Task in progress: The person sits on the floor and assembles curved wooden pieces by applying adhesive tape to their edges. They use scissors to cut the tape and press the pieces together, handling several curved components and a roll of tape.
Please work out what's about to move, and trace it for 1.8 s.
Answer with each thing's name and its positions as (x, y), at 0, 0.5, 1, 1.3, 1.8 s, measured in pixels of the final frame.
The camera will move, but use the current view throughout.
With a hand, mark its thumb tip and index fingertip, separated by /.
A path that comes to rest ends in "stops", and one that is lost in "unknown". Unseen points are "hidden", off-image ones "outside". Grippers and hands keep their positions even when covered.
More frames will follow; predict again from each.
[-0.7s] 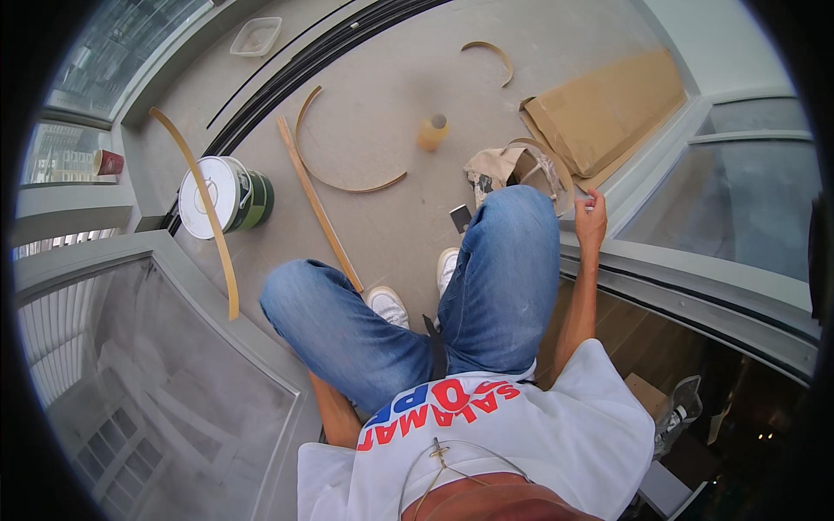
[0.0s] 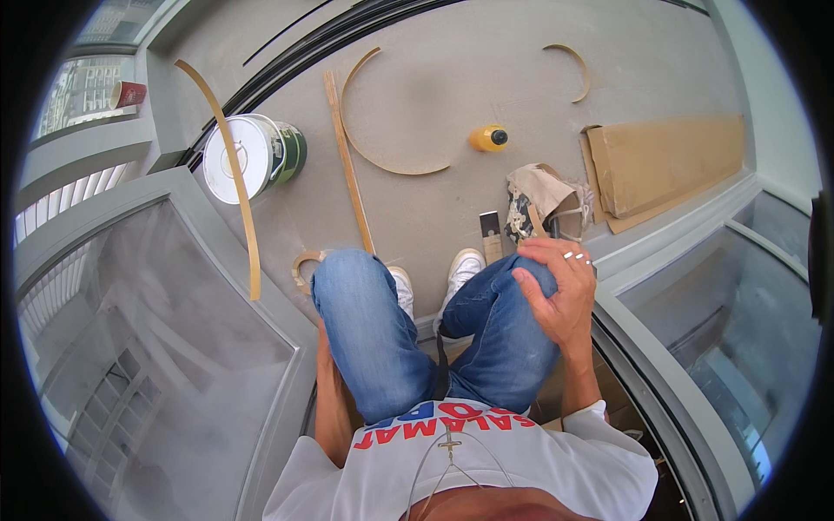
left hand: (338, 302)/(364, 300) (410, 334)/(437, 298) (372, 517)/(350, 470) outside/(340, 466) (179, 397)/(216, 340)
right hand: (522, 269)/(530, 244) (527, 323)/(532, 295) (669, 383)/(713, 333) (641, 382)/(662, 347) (598, 387)/(604, 380)

